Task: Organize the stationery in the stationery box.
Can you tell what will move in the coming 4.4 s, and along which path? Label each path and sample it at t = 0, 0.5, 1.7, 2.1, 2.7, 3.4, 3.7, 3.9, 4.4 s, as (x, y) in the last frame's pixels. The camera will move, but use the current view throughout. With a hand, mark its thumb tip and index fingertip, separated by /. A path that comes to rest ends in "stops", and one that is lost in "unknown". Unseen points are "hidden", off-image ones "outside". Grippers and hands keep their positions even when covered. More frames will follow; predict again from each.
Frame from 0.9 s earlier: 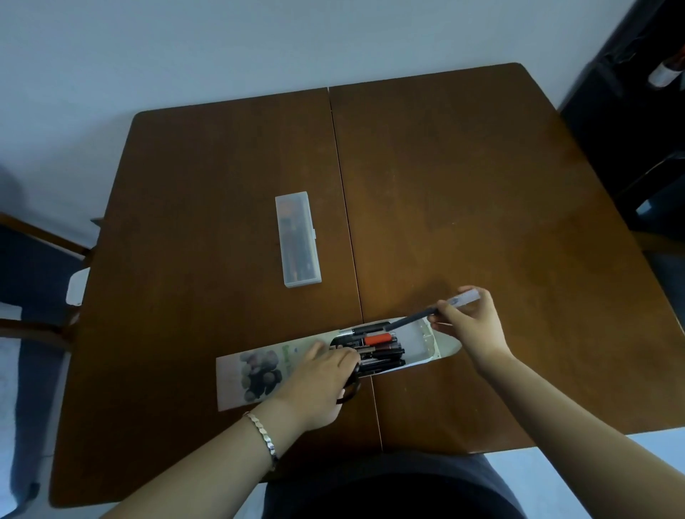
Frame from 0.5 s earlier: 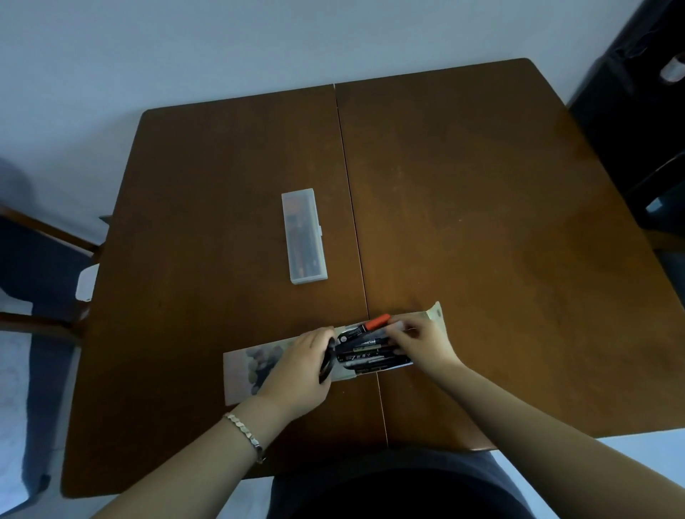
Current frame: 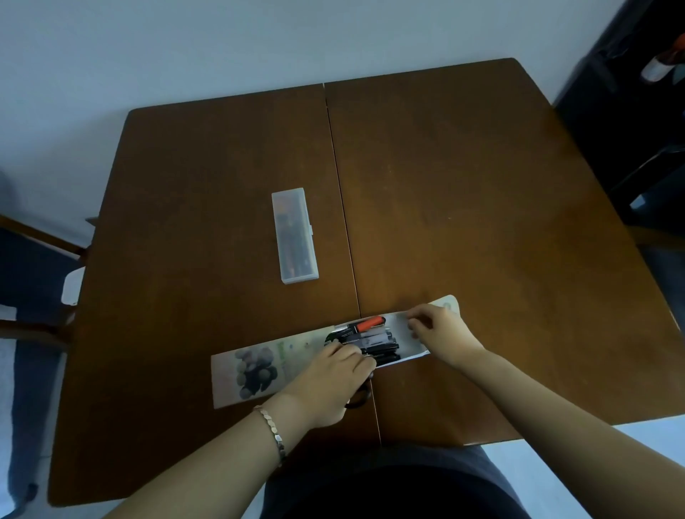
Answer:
pale green printed pencil case with flap: (332, 352) (333, 342) (326, 338) (323, 338) (319, 339) (319, 339) (319, 339) (314, 340) (333, 339)
black-handled scissors: (360, 392) (332, 373) (322, 349) (326, 356) (316, 357) (302, 348) (302, 347) (302, 348) (309, 351)
bunch of black pens and red-capped marker: (366, 339) (363, 337) (356, 333) (359, 333) (347, 334) (340, 332) stops
left hand: (349, 381)/(376, 352) (336, 369)/(349, 340) (327, 358)/(335, 334) (328, 360)/(337, 336) (321, 364)/(330, 336) (315, 356)/(310, 309) stops
right hand: (414, 318)/(403, 314) (415, 341)/(400, 337) (387, 341)/(384, 334) (393, 332)/(380, 330) (365, 345)/(372, 316) (393, 313)/(386, 312) (389, 322)/(380, 307) (378, 341)/(370, 337) (412, 329)/(410, 318)

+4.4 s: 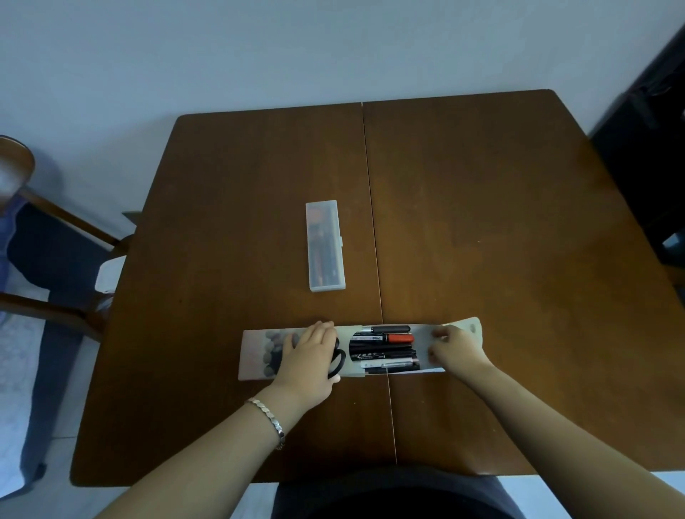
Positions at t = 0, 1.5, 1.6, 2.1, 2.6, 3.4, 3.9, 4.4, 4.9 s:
pale green printed pencil case with flap: (355, 351) (348, 350) (346, 351) (352, 353) (381, 352) (383, 353) (374, 342) (384, 333) (379, 317)
black-handled scissors: (336, 360) (417, 340) (417, 340) (417, 340) (417, 340) (417, 340) hidden hidden hidden
left hand: (338, 369)/(337, 320) (322, 381)/(302, 311) (309, 384)/(289, 316) (321, 381)/(301, 325) (373, 376)/(360, 320) (371, 376)/(359, 320) (359, 358)/(361, 302) (367, 361)/(377, 297) (360, 324)/(376, 283)
right hand: (435, 348)/(433, 337) (418, 332)/(444, 307) (433, 329)/(482, 299) (410, 335)/(445, 317) (436, 330)/(435, 332) (421, 348)/(432, 340) (419, 338)/(410, 318) (436, 331)/(426, 330) (433, 324)/(434, 323)

